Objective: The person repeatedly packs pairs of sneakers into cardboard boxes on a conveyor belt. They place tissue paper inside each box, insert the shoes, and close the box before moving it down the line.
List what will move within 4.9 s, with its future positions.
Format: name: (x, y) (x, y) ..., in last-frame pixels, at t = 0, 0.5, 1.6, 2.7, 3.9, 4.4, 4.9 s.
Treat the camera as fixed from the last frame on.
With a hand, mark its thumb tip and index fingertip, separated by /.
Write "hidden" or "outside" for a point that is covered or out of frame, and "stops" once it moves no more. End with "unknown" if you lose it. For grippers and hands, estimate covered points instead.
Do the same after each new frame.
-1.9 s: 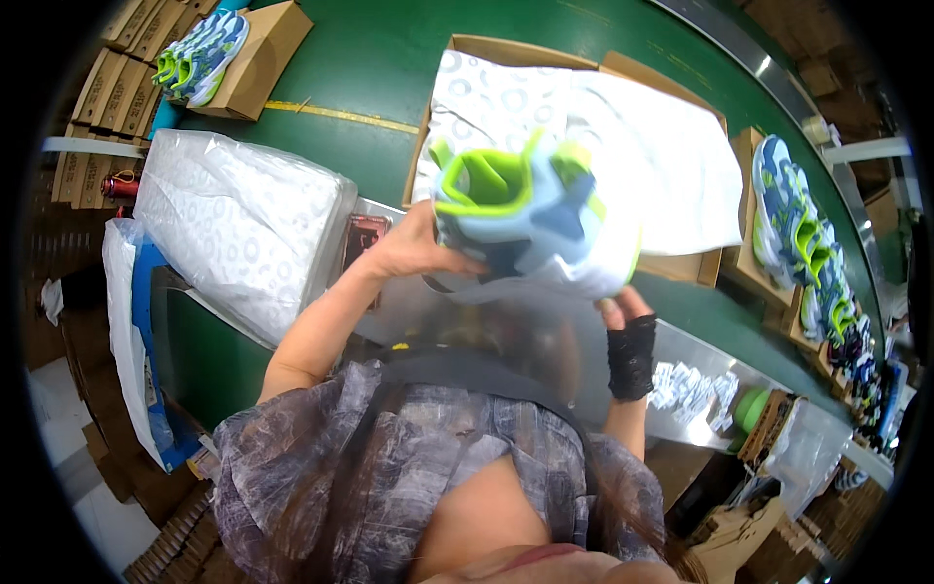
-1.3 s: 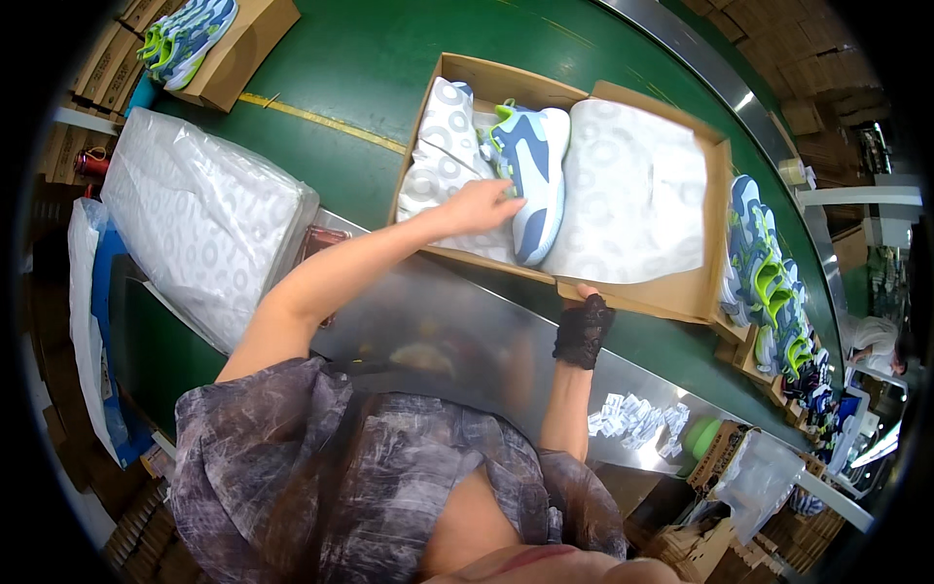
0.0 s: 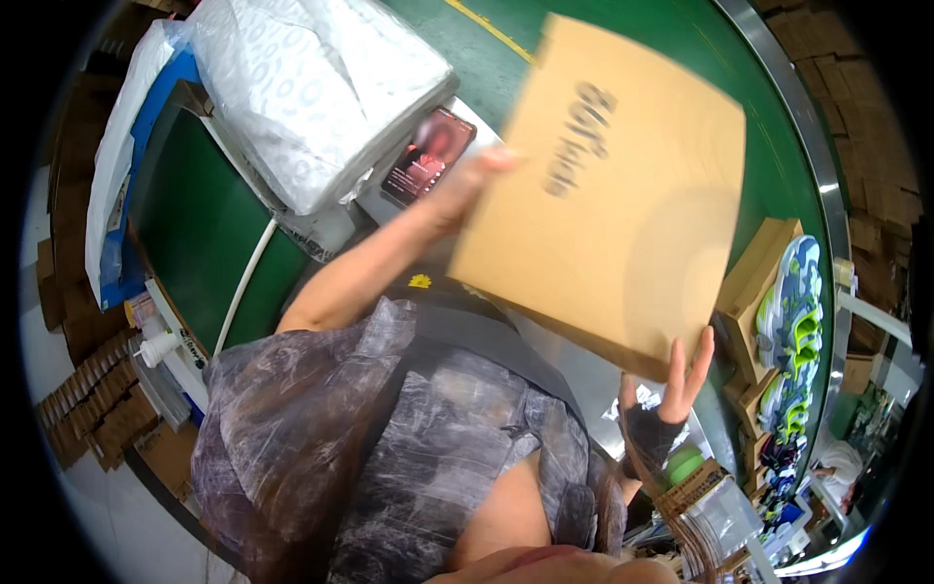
brown cardboard shoebox: (606, 197) (186, 174) (149, 343) hidden hidden hidden hidden
brown cardboard shoebox: (749, 292) (749, 292) (749, 292) (709, 260) (684, 238) stops
blue and lime sneaker: (784, 304) (784, 304) (719, 267) (519, 307) stops
blue and lime sneaker: (807, 307) (807, 307) (752, 273) (579, 284) stops
white patterned tissue sheet: hidden hidden hidden hidden (321, 90) (306, 109) (431, 96)
small white desiccant packet: hidden hidden hidden hidden (632, 386) (650, 388) (665, 209)
left hand: (513, 154)/(537, 167) (186, 221)/(230, 198) (227, 541)/outside (639, 286)/(645, 230) (361, 104)/(360, 94) (304, 96)/(298, 101) outside
right hand: (645, 371)/(678, 339) (735, 334)/(728, 329) (713, 306)/(742, 296) (659, 310)/(703, 291) (629, 381)/(644, 381) (654, 386)/(663, 381) (569, 240)/(635, 145)

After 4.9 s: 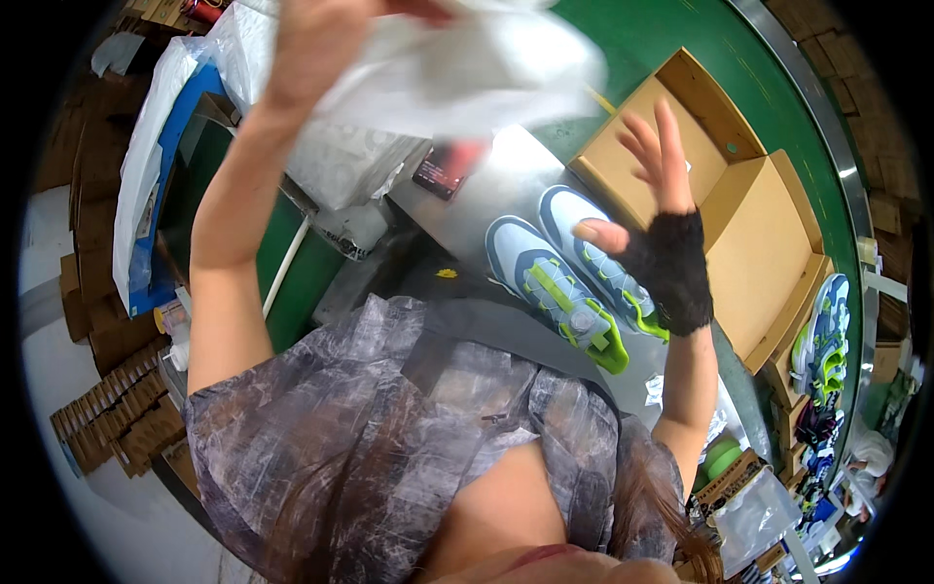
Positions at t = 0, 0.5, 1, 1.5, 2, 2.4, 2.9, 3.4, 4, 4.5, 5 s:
brown cardboard shoebox: (718, 204) (718, 204) (718, 204) (718, 204) (718, 204) (718, 204) (718, 204) (718, 204) (718, 204) (718, 204) (690, 146)
blue and lime sneaker: (555, 292) (555, 292) (555, 292) (555, 292) (550, 290) (640, 230) (791, 286) hidden hidden hidden hidden
blue and lime sneaker: (598, 260) (598, 260) (598, 260) (598, 260) (598, 260) (598, 260) (598, 260) (598, 260) (598, 260) (645, 255) (646, 52)
white patterned tissue sheet: (460, 73) (631, 121) (696, 188) (703, 198) (701, 212) (718, 174) (719, 172) (705, 124) (661, 124) (659, 134) (659, 134)
left hand: outside (627, 147)/(657, 103) (585, 63)/(550, 52) (603, 81)/(577, 97) (596, 93)/(589, 106) (595, 102)/(595, 112) (588, 94)/(582, 95) (671, 114)/(661, 79) (619, 187)/(634, 152) (586, 254)/(620, 205) (635, 59)/(611, 55)
right hand: (599, 202)/(650, 111) (834, 283)/(828, 276) (796, 406)/(788, 407) (761, 340)/(788, 342) (590, 360)/(592, 353) (669, 324)/(674, 310) (786, 322)/(776, 299) (611, 138)/(608, 138) (696, 279)/(702, 271) (697, 315)/(686, 295) (675, 218)/(660, 212)

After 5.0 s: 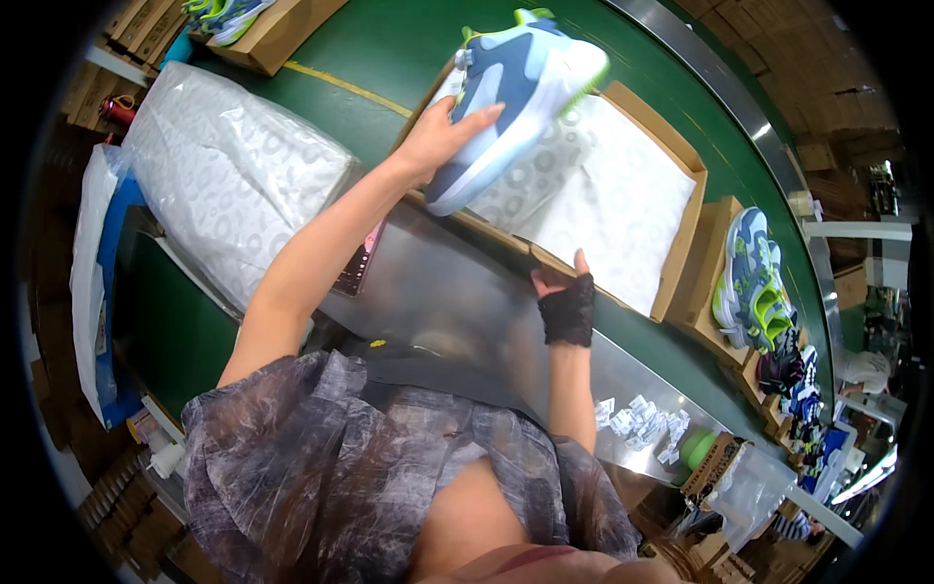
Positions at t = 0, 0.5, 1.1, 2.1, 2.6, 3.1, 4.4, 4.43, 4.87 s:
brown cardboard shoebox: (569, 197) (630, 192) (569, 181) (515, 320) (497, 273) (148, 275) (131, 270) stops
blue and lime sneaker: (511, 109) (595, 188) hidden hidden hidden hidden hidden hidden hidden
brown cardboard shoebox: (708, 277) (708, 277) (708, 277) (708, 277) (708, 277) (708, 277) (685, 248) (681, 246) (662, 239)
blue and lime sneaker: (740, 277) (740, 277) (740, 277) (740, 277) (740, 277) (728, 258) (475, 349) stops
blue and lime sneaker: (768, 285) (768, 285) (768, 285) (768, 285) (768, 285) (761, 277) (517, 312) stops
left hand: (501, 120)/(483, 116) (556, 158)/(557, 183) (528, 166)/(517, 168) (475, 303)/(478, 273) (399, 279)/(412, 251) (144, 362)/(145, 339) (562, 306)/(542, 279) (565, 305)/(549, 270) (589, 277)/(610, 256)
right hand: (577, 259)/(564, 255) (615, 293)/(644, 277) (607, 305)/(602, 254) (538, 182)/(565, 202) (621, 204)/(652, 185) (721, 287)/(746, 272) (668, 298)/(695, 274) (666, 296)/(695, 273) (692, 324)/(711, 308)

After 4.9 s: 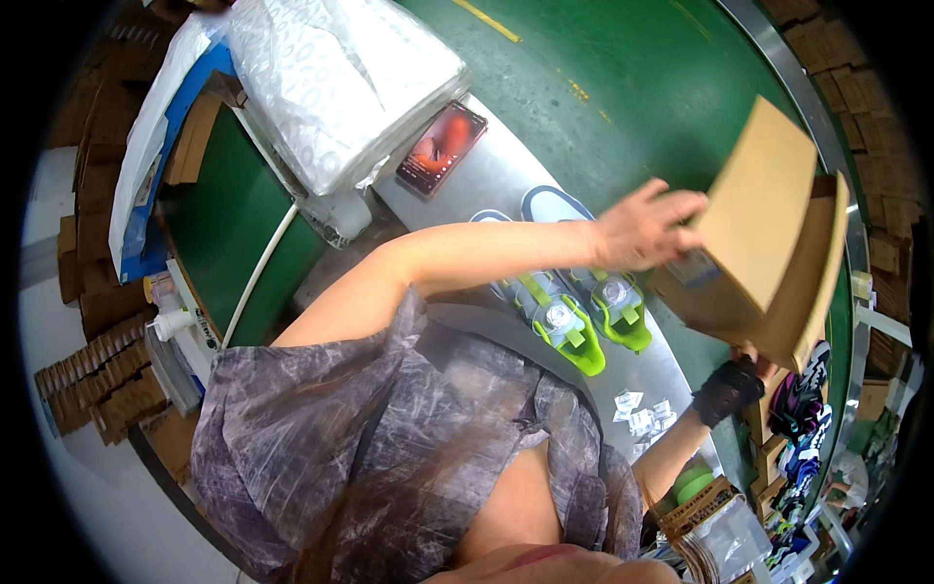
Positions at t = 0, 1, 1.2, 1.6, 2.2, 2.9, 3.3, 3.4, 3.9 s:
brown cardboard shoebox: (759, 241) (695, 198) stops
blue and lime sneaker: (543, 299) (543, 299) (543, 299) (543, 299) (543, 299) (543, 299) (543, 299) (536, 289) (707, 121)
white patterned tissue sheet: hidden hidden (339, 91) (339, 77) (565, 53) (662, 195) (650, 181) (657, 168) (662, 130)
small white desiccant packet: hidden hidden (641, 376) (680, 199) (581, 141) hidden hidden hidden hidden
left hand: (676, 258)/(707, 240) (487, 132)/(497, 114) (366, 86)/(362, 77) (311, 59)/(310, 61) outside (571, 64)/(557, 13) (524, 24)/(516, 25) (537, 8)/(531, 7) outside
right hand: (749, 350)/(769, 342) (633, 382)/(640, 381) (648, 382)/(657, 381) (688, 220)/(700, 205) (620, 162)/(641, 130) (772, 412)/(758, 416) (622, 376)/(642, 371) (565, 355)/(574, 347) (704, 176)/(703, 177)

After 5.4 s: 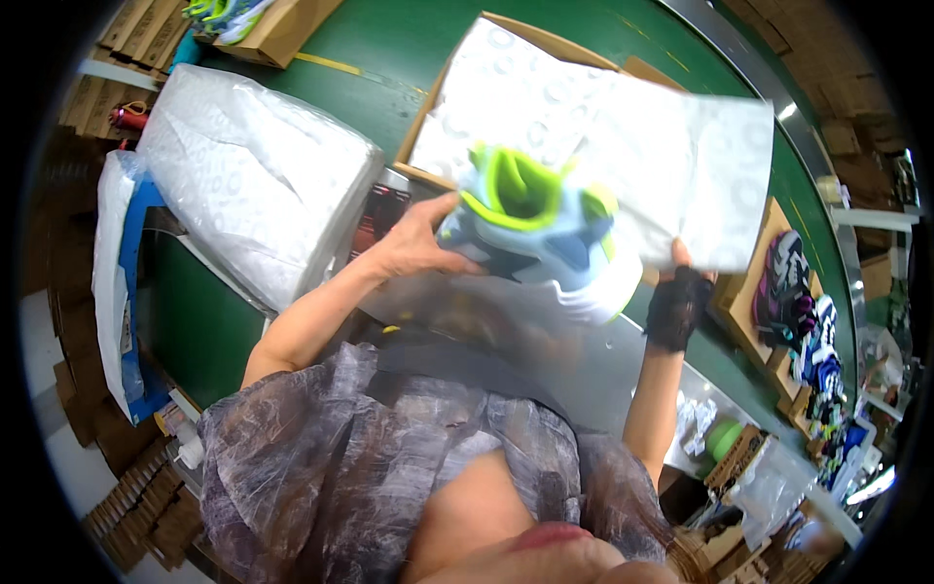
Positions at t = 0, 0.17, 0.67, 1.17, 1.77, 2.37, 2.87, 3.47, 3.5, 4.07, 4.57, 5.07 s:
brown cardboard shoebox: (569, 131) (569, 131) (569, 131) (597, 158) (576, 270) (587, 272) (583, 248) (152, 334) (151, 335) (199, 432) stops
blue and lime sneaker: (537, 234) (532, 148) (563, 101) hidden hidden hidden hidden hidden hidden hidden hidden hidden
white patterned tissue sheet: (606, 146) (631, 145) (580, 115) (551, 134) hidden hidden hidden hidden hidden hidden hidden hidden
small white desiccant packet: (676, 320) (676, 320) (676, 320) (676, 320) hidden hidden hidden (652, 291) (651, 293) (664, 293) (540, 327) (482, 291)
left hand: (479, 272)/(490, 210) (469, 198)/(473, 140) (568, 151)/(563, 153) (456, 135)/(458, 131) (543, 173)/(520, 147) (563, 186)/(535, 166) (463, 165)/(494, 173) (148, 339)/(169, 293) (151, 350)/(169, 307) (203, 338)/(218, 326) (549, 314)/(544, 325) (487, 285)/(483, 299)
right hand: (677, 242)/(691, 236) (667, 245)/(687, 241) (545, 179)/(574, 135) (632, 269)/(619, 258) (602, 379)/(609, 364) (603, 375)/(612, 366) (690, 347)/(726, 346) (645, 293)/(667, 293) (643, 294)/(663, 295) (659, 301)/(661, 292) (580, 342)/(577, 333) (770, 289)/(781, 292)

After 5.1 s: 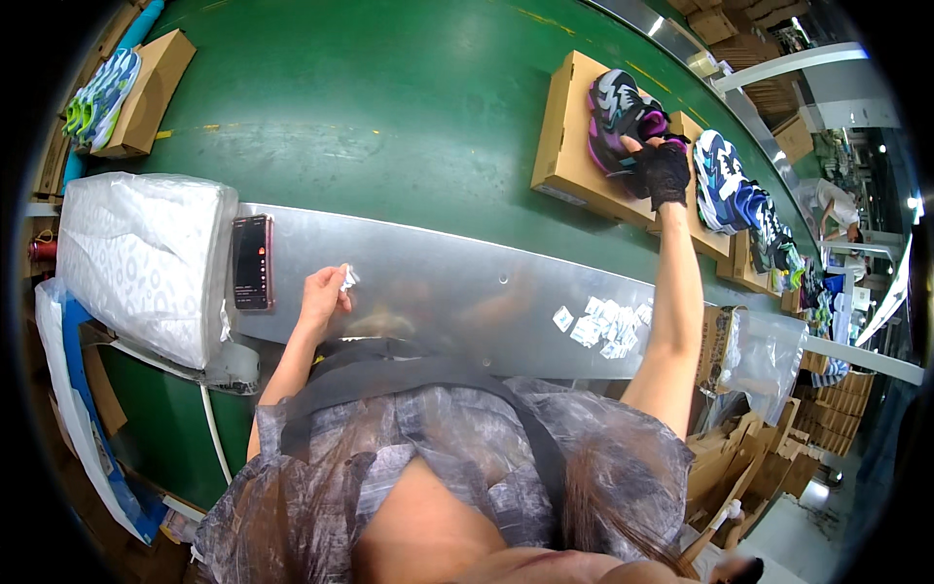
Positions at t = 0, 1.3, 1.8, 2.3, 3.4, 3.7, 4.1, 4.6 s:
brown cardboard shoebox: (581, 143) (522, 134) (447, 147) (361, 189) stops
black and purple sneaker: (616, 128) (362, 308) stops
black and purple sneaker: (649, 136) (373, 259) stops
small white desiccant packet: (349, 276) (427, 191) (388, 199) (365, 198) (365, 198) (365, 198) hidden hidden
white patterned tissue sheet: hidden hidden hidden (144, 233) (151, 172) (273, 121) (357, 125) (413, 158)
left hand: (346, 266)/(349, 282) (426, 192)/(424, 188) (394, 189)/(386, 187) (170, 244)/(168, 244) (124, 160)/(141, 149) (333, 48)/(332, 44) (301, 134)/(291, 99) (250, 160)/(230, 165)
right hand: (626, 144)/(645, 145) (555, 199)/(591, 162) (519, 249)/(510, 252) (426, 234)/(432, 214) (315, 463)/(271, 440) (352, 106)/(357, 89) (608, 126)/(619, 125) (637, 255)/(660, 240)

